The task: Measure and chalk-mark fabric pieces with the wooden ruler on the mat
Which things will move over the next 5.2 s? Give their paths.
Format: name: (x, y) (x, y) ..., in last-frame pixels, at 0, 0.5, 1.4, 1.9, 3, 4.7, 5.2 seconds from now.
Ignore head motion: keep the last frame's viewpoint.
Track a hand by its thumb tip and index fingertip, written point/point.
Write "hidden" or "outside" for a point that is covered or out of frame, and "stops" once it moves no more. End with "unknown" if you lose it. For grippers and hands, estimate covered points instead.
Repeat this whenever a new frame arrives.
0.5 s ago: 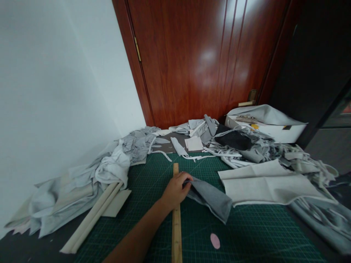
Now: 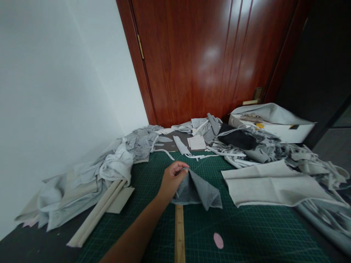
dark gray rectangular fabric piece: (197, 190) (182, 192) (185, 181) (188, 192) (189, 193) (213, 135) hidden
left hand: (189, 171)/(189, 169) (170, 163)/(168, 162) (194, 203)/(195, 198) (187, 182)/(187, 185) (182, 171)/(187, 171) (173, 167)/(174, 167) (175, 166)/(176, 168)

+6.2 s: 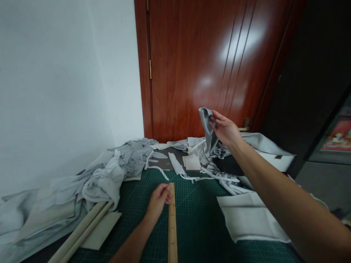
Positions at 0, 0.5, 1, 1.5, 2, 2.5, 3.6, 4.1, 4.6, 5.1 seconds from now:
wooden ruler: (172, 222) (172, 222) (172, 222) (172, 222) (172, 222) (172, 222) (180, 225) (222, 201) (203, 203) (201, 224)
gray angular fabric piece: (209, 130) (188, 190) (191, 231) (199, 230) (211, 237) (212, 233) (177, 186) (190, 213) stops
left hand: (172, 186)/(171, 190) (201, 209)/(195, 186) (185, 214)/(185, 191) (191, 215)/(199, 213) (187, 215)/(196, 216) (201, 234)/(213, 223) (174, 192)/(171, 180) (193, 233)/(183, 207) (196, 218)/(194, 199) (189, 207)/(191, 193)
right hand: (214, 121)/(213, 113) (201, 184)/(192, 160) (199, 220)/(192, 204) (217, 217)/(206, 205) (223, 208)/(220, 210) (215, 205)/(208, 203) (211, 244)/(208, 243) (239, 230)/(235, 226) (207, 210)/(211, 219) (205, 219)/(207, 232)

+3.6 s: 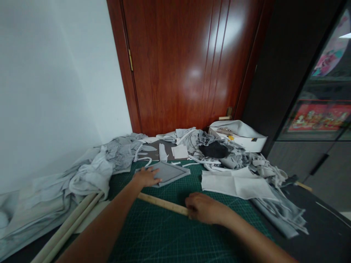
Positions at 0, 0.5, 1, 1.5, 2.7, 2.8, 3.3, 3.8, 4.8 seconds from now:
wooden ruler: (167, 205) (201, 180) (186, 184) (185, 201) (188, 194) (188, 194) (188, 194) (187, 197) (190, 219)
gray angular fabric piece: (165, 174) (175, 194) (172, 194) (173, 196) (174, 188) (174, 188) (171, 189) (171, 189) (171, 186)
left hand: (162, 180)/(160, 169) (178, 209)/(170, 191) (181, 197)/(180, 183) (176, 190)/(177, 179) (179, 185)/(180, 177) (182, 189)/(183, 181) (177, 218)/(193, 218) (183, 192)/(182, 191) (190, 203)/(190, 187)
right hand: (192, 214)/(190, 214) (212, 198)/(211, 197) (188, 189)/(192, 196) (188, 197)/(190, 207) (188, 190)/(189, 177) (189, 189)/(189, 176) (189, 187)/(189, 176) (189, 187)/(186, 178) (188, 186)/(186, 176)

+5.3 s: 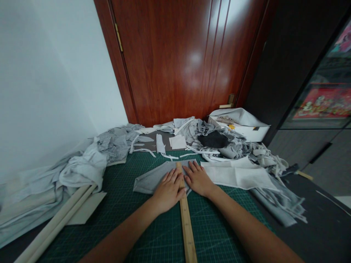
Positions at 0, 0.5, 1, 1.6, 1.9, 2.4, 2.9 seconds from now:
wooden ruler: (185, 210) (185, 209) (183, 207) (199, 208) (189, 178) (186, 176) (183, 176)
gray angular fabric piece: (166, 178) (168, 177) (168, 176) (166, 178) (152, 170) (118, 145) (118, 145)
crumpled pale fabric bundle: (83, 169) (83, 169) (83, 169) (83, 169) (83, 169) (88, 168) (102, 166)
left hand: (185, 190)/(183, 175) (182, 178)/(182, 168) (178, 174)/(179, 165) (167, 176)/(170, 172) (145, 168)/(149, 165) (90, 146)/(84, 141) (95, 156)/(89, 154)
right hand: (185, 176)/(183, 167) (188, 181)/(185, 173) (182, 193)/(177, 181) (188, 188)/(183, 178) (195, 186)/(188, 175) (194, 186)/(187, 177) (192, 187)/(185, 180)

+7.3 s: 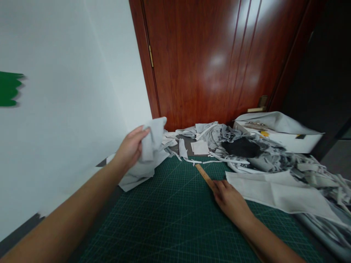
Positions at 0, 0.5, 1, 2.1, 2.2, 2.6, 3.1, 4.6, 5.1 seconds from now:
wooden ruler: (210, 182) (222, 180) (244, 218) (224, 217) (226, 218) (231, 217) (229, 224) (224, 216) (210, 208)
light gray fabric piece with curled edges: (151, 137) (206, 207) (200, 196) (199, 196) (198, 196) (198, 196) (198, 197) (202, 197) (191, 188)
left hand: (151, 132)/(155, 130) (196, 192)/(203, 190) (202, 199)/(204, 192) (199, 200)/(201, 183) (190, 198)/(194, 183) (171, 202)/(178, 208) (201, 185)/(205, 183) (209, 189)/(213, 180) (198, 182)/(203, 174)
right hand: (219, 192)/(213, 183) (231, 187)/(229, 184) (231, 191)/(230, 185) (213, 190)/(211, 193) (215, 191)/(213, 193) (220, 187)/(221, 186) (214, 187)/(213, 181) unknown

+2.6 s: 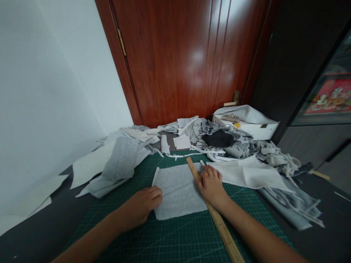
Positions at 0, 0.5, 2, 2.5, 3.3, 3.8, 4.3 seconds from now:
wooden ruler: (210, 205) (208, 212) (203, 206) (192, 200) (191, 203) stops
light gray fabric piece with curled edges: (179, 191) (180, 192) (183, 192) (174, 184) stops
left hand: (151, 203)/(159, 208) (182, 180)/(186, 177) (190, 183)/(193, 173) (180, 177)/(184, 169) stops
right hand: (200, 179)/(201, 178) (194, 180)/(194, 175) unknown

